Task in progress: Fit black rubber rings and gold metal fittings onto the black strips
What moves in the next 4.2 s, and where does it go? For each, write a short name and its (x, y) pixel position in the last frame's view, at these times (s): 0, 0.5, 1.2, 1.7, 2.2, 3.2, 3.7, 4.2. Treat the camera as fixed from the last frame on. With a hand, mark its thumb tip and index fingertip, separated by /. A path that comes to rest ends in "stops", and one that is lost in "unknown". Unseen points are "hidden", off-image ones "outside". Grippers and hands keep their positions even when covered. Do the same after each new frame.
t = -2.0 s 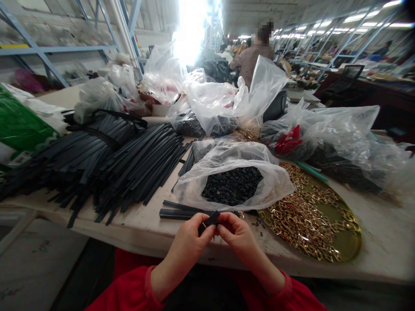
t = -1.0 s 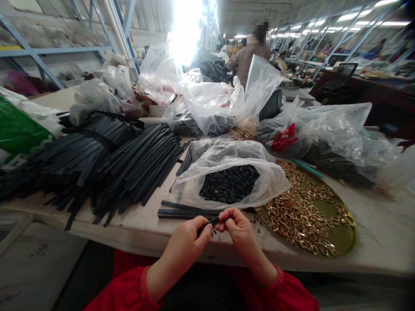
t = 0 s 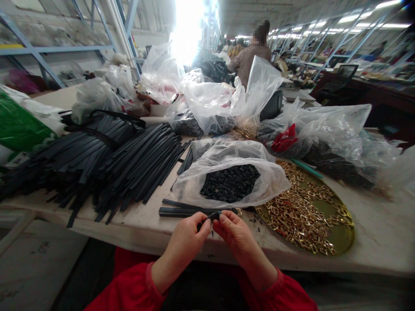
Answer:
black strip: (207, 219) (210, 227) (209, 238) (210, 241) (211, 248) (213, 264) (215, 268) (210, 248)
black rubber ring: (218, 215) (216, 225) (224, 236) (218, 248) (221, 249) (215, 263) (219, 268) (216, 248)
gold metal fitting: hidden hidden (218, 237) (215, 242) (221, 241) (217, 257) hidden hidden
left hand: (210, 220)/(211, 228) (212, 229)/(213, 240) (212, 246)/(219, 231) (212, 244)/(210, 242) (214, 253)/(215, 251) (215, 267)/(218, 262) (216, 270)/(213, 270) (207, 252)/(204, 256)
right hand: (221, 216)/(222, 215) (217, 224)/(216, 219) (225, 231)/(224, 232) (221, 245)/(214, 240) (222, 239)/(227, 249) (216, 262)/(219, 265) (224, 260)/(215, 257) (223, 245)/(219, 227)

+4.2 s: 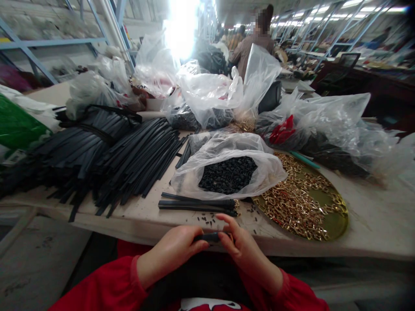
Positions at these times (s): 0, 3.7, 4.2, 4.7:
pile of loose black strips: (140, 158) (157, 165) stops
left hand: (205, 240)/(202, 244) (165, 154)/(152, 142) (135, 150)/(131, 147) (158, 185)/(169, 174)

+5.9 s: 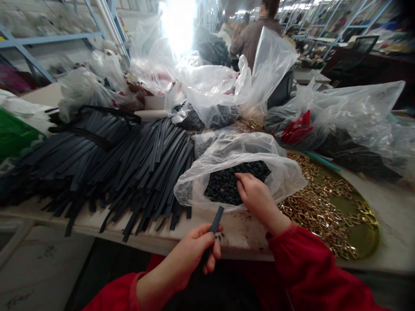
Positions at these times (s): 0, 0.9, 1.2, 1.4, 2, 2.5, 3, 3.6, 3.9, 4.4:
black strip: (213, 228) (209, 226) (213, 237) (215, 241) (218, 239) (219, 247) (220, 238) stops
black rubber ring: hidden hidden hidden (240, 192) (232, 215) (231, 226) (235, 228) (227, 229) (227, 227) (228, 235)
left hand: (218, 236)/(224, 231) (210, 237)/(215, 235) (216, 251)/(220, 247) (219, 256)/(221, 252) (219, 253)/(224, 249) (219, 258)/(227, 254) (218, 244)/(221, 252) (216, 241)/(216, 253) (214, 243)/(218, 251) (214, 243)/(215, 256)
right hand: (237, 182)/(235, 176) (237, 189)/(231, 186) (239, 189)/(235, 186) (240, 195)/(241, 193) (235, 216)/(233, 209) (233, 226)/(230, 219) (236, 228)/(230, 218) (230, 232)/(231, 228) (231, 229)/(233, 225) (231, 237)/(227, 223)

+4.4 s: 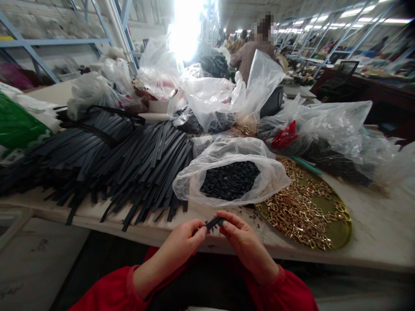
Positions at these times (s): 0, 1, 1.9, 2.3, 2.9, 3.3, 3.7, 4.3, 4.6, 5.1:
black strip: (211, 225) (210, 215) (210, 225) (213, 234) (218, 226) (219, 230) (225, 230) (219, 233) (215, 229) (222, 231)
black rubber ring: (220, 222) (212, 211) (214, 221) (216, 232) hidden hidden hidden hidden hidden hidden
gold metal fitting: hidden hidden hidden hidden hidden (260, 205) (255, 213) (228, 229) (220, 229) (217, 231)
left hand: (208, 228)/(208, 240) (211, 217)/(210, 220) (208, 227)/(206, 238) (213, 235)/(212, 247) (218, 229)/(216, 230) (220, 233)/(216, 237) (222, 233)/(220, 240) (216, 235)/(214, 244) (220, 233)/(219, 241) (221, 233)/(215, 241)
right hand: (223, 223)/(219, 213) (212, 214)/(212, 211) (217, 222)/(218, 224) (215, 237)/(213, 229) (240, 220)/(238, 219) (262, 207)/(259, 204) (254, 215)/(253, 214) (231, 223)/(228, 220) (224, 223)/(220, 222) (227, 224)/(221, 235)

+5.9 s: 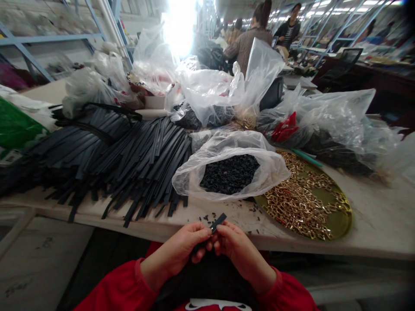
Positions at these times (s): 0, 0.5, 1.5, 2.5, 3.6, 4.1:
black strip: (215, 225) (215, 228) (212, 211) (210, 205) (215, 208) (216, 209)
black rubber ring: hidden hidden hidden (229, 181) (218, 205) (219, 207)
left hand: (214, 229)/(211, 241) (214, 231)/(209, 241) (214, 214)/(213, 220) (212, 207)/(209, 213) (215, 206)/(214, 219) (216, 212)/(221, 213)
right hand: (214, 227)/(213, 233) (215, 225)/(214, 234) (233, 188)/(227, 186) (230, 184)/(227, 183) (223, 201)/(220, 202) (221, 207)/(219, 203)

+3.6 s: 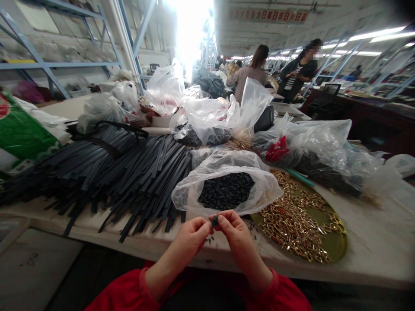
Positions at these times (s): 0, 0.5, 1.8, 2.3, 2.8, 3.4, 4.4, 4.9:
black strip: (213, 223) (214, 224) (206, 253) (207, 254) (208, 262) (212, 268) (213, 257) (204, 228)
black rubber ring: (216, 220) (216, 222) (213, 252) (209, 255) (211, 263) (212, 270) hidden hidden
left hand: (213, 221)/(212, 235) (214, 228)/(218, 228) (212, 259)/(215, 263) (207, 262)/(212, 250) (213, 271)/(216, 256) (211, 272)/(216, 257) (214, 264)/(215, 274) (183, 206)/(183, 209)
right hand: (220, 216)/(218, 217) (218, 223)/(216, 219) (217, 242)/(221, 250) (212, 250)/(215, 254) (212, 263)/(217, 262) (216, 272)/(217, 276) (222, 265)/(213, 253) (232, 226)/(230, 224)

